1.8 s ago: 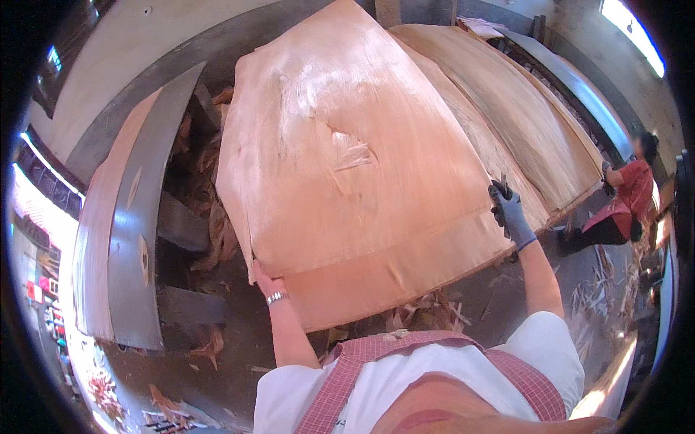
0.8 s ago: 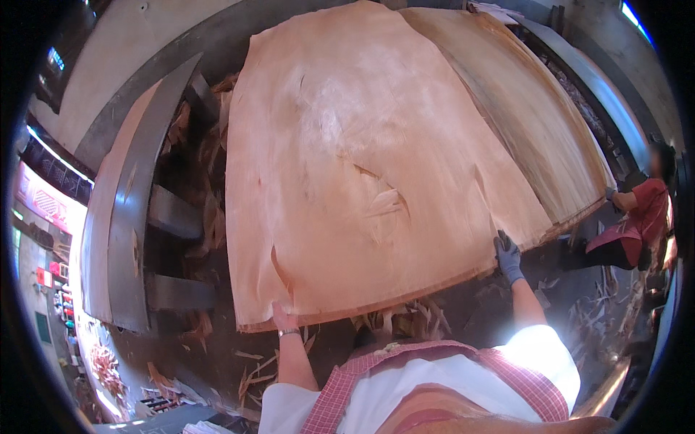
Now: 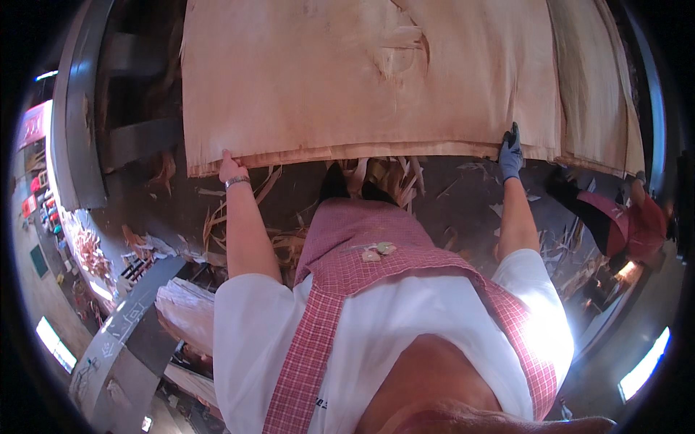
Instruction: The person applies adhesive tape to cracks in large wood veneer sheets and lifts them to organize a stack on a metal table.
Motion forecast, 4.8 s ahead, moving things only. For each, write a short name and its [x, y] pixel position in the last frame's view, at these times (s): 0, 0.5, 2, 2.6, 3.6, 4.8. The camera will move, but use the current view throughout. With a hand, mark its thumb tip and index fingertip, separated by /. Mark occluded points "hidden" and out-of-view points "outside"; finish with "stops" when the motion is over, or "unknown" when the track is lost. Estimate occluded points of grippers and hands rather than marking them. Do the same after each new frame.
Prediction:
large veneer sheet with curved crack: [375, 43] [368, 43] outside [377, 44] stops
long bamboo stick: hidden hidden [490, 161] [545, 181] outside [506, 41]
small dark utility knife: [514, 133] [507, 141] hidden hidden [543, 41] [506, 93]
left hand: [222, 149]/[229, 154] [231, 156]/[233, 159] [346, 140]/[336, 110] [356, 140]/[349, 109] [350, 140]/[344, 118] [399, 98]/[390, 85]
right hand: [507, 131]/[515, 122] [502, 139]/[510, 131] [488, 165]/[500, 164] [538, 208]/[543, 211] [543, 35]/[544, 44] [506, 86]/[510, 95]

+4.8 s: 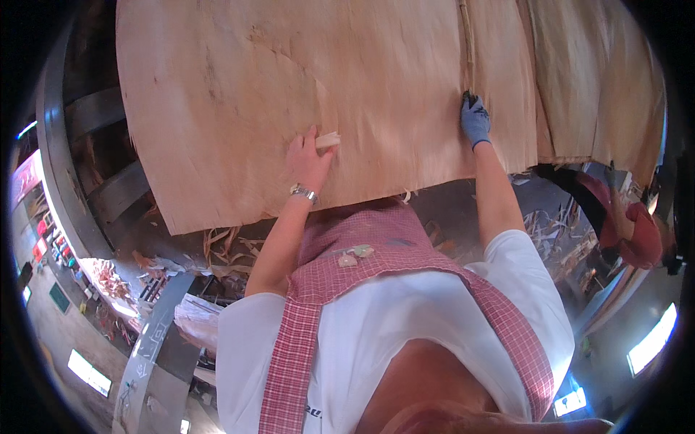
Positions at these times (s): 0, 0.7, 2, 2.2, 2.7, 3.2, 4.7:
long bamboo stick: [467, 33] [443, 65] [397, 85] [397, 85] [397, 85] [397, 85] [394, 50]
small dark utility knife: [467, 100] [444, 138] [335, 168] [335, 163] [333, 168] [341, 172] [408, 140]
tan strip of tape: [326, 141] [320, 123] [328, 121] [324, 127] [322, 124] [328, 126] [264, 237]
left hand: [326, 146]/[315, 133] [321, 129]/[311, 129] [323, 138]/[325, 135] [324, 142]/[325, 144] [319, 136]/[320, 140] [326, 140]/[325, 144] [272, 247]/[270, 250]
right hand: [465, 94]/[473, 100] [438, 134]/[444, 140] [326, 183]/[337, 166] [325, 173]/[336, 166] [324, 179]/[334, 171] [344, 183]/[341, 170] [402, 150]/[417, 145]

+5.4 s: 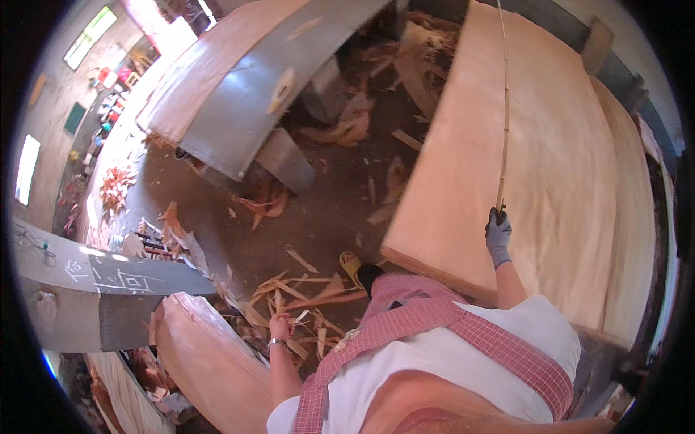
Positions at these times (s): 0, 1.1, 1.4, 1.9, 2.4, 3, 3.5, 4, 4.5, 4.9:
large veneer sheet with hole: [212, 60] [212, 60] [212, 60] [197, 85] [184, 73] [182, 83] [184, 92] [176, 83] stops
long bamboo stick: [506, 98] [177, 92] [177, 94] [174, 82] [165, 105] [156, 133] [140, 115] [134, 103] [158, 128] hidden
small dark utility knife: [500, 215] [185, 140] [190, 126] [195, 118] [166, 95] [160, 107] [141, 95] [137, 83] [161, 102] [184, 151]
left hand: [283, 316]/[289, 316] [170, 151]/[173, 158] [162, 152]/[161, 160] [157, 125]/[156, 131] [160, 129]/[165, 126] [162, 128]/[161, 130] [148, 131]/[150, 133] [145, 113]/[145, 109] [135, 113]/[136, 109] [145, 136]/[148, 134]
right hand: [493, 209]/[492, 219] [181, 142]/[191, 135] [187, 128]/[199, 118] [193, 123]/[198, 116] [163, 99]/[170, 92] [158, 108]/[162, 105] [139, 100]/[144, 100] [136, 87]/[142, 87] [158, 105]/[166, 105] [180, 147]/[191, 150]

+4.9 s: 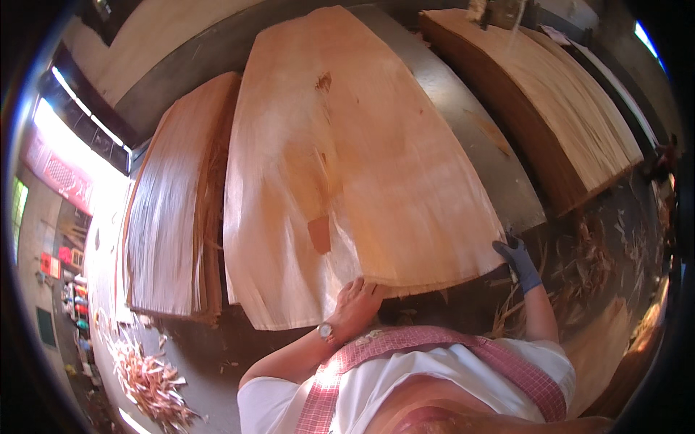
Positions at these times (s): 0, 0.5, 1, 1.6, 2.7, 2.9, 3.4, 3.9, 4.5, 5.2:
large veneer sheet with hole: [347, 163] [389, 131] [436, 125] [441, 122] [449, 121] [449, 118] [445, 120] [374, 147] stops
long bamboo stick: hidden hidden hidden [537, 205] [532, 221] [542, 214] [544, 218] [506, 153] [545, 139] hidden
small dark utility knife: [509, 239] [524, 180] [537, 177] [541, 212] [540, 235] [550, 222] [550, 225] [543, 267] [574, 245] [569, 148]
left hand: [375, 300]/[381, 290] [431, 228]/[432, 225] [486, 227]/[485, 223] [456, 224]/[436, 202] [455, 223]/[434, 201] [451, 224]/[430, 202] [448, 228]/[429, 205] [452, 226]/[434, 203] [481, 215]/[462, 200] [503, 200]/[485, 190]
right hand: [496, 243]/[499, 236] [515, 183]/[521, 182] [533, 179]/[538, 178] [539, 212]/[541, 211] [537, 238]/[538, 236] [545, 223]/[544, 224] [546, 227]/[548, 225] [539, 266]/[541, 268] [568, 242]/[568, 244] [569, 148]/[567, 146]

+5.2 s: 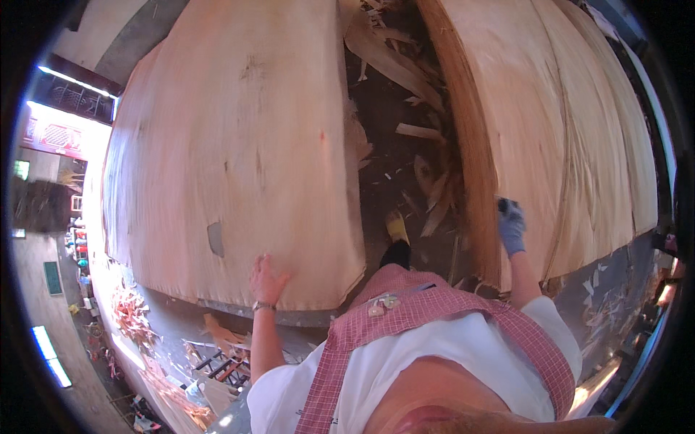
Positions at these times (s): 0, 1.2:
small dark utility knife: [503, 206] [411, 62]
left hand: [287, 275]/[267, 257] [275, 67]/[251, 71]
right hand: [502, 208]/[501, 201] [413, 62]/[410, 61]

